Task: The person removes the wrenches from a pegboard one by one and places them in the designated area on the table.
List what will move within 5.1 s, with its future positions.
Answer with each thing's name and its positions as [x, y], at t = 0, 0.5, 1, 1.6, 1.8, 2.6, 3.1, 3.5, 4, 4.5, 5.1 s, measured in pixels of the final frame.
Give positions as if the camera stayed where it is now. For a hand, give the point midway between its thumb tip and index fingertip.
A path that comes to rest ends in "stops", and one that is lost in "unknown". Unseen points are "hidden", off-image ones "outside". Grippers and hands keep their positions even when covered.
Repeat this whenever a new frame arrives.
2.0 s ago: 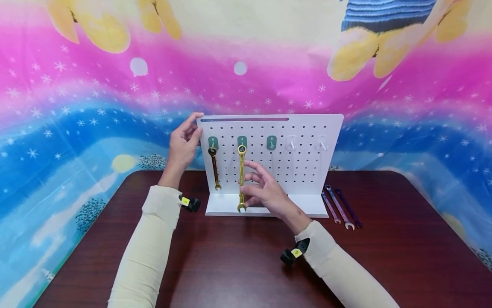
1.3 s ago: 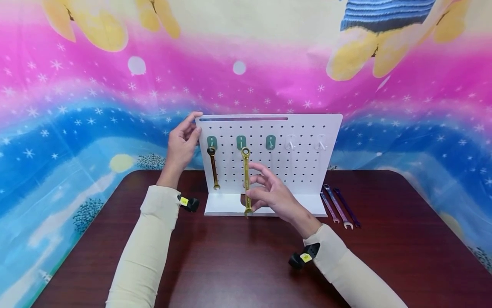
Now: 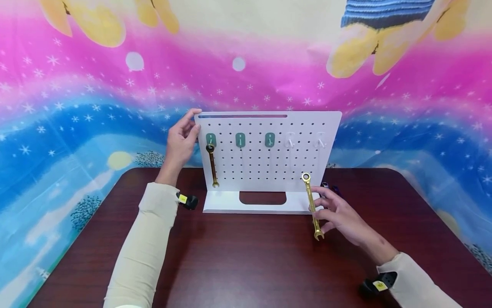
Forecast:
gold combination wrench: [312, 206] [331, 205] [342, 201] [355, 202] stops
right hand: [314, 200] [332, 199] [344, 197] [355, 195] [355, 198] [355, 197] [357, 199] [358, 202] [348, 195] [301, 191] [253, 190]

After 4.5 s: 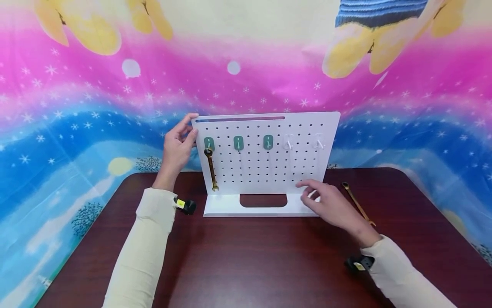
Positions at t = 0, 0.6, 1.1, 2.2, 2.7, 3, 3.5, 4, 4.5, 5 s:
gold combination wrench: [212, 170] [212, 170] [212, 170] [211, 172] [211, 175] [213, 177] [213, 178] [213, 179] [214, 178] [235, 190]
right hand: [301, 193] [253, 192] [234, 183] [214, 176] [213, 179] [214, 180] [214, 177] [213, 176] [213, 174] [235, 186]

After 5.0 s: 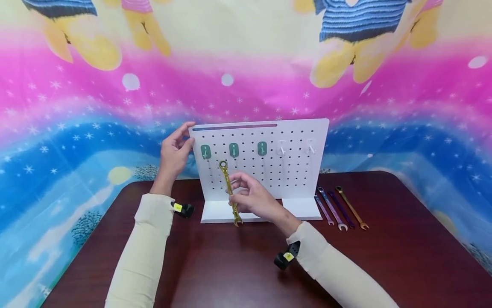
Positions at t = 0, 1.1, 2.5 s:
gold combination wrench: [231, 193] [327, 219] [365, 210]
right hand: [230, 190] [324, 210] [364, 203]

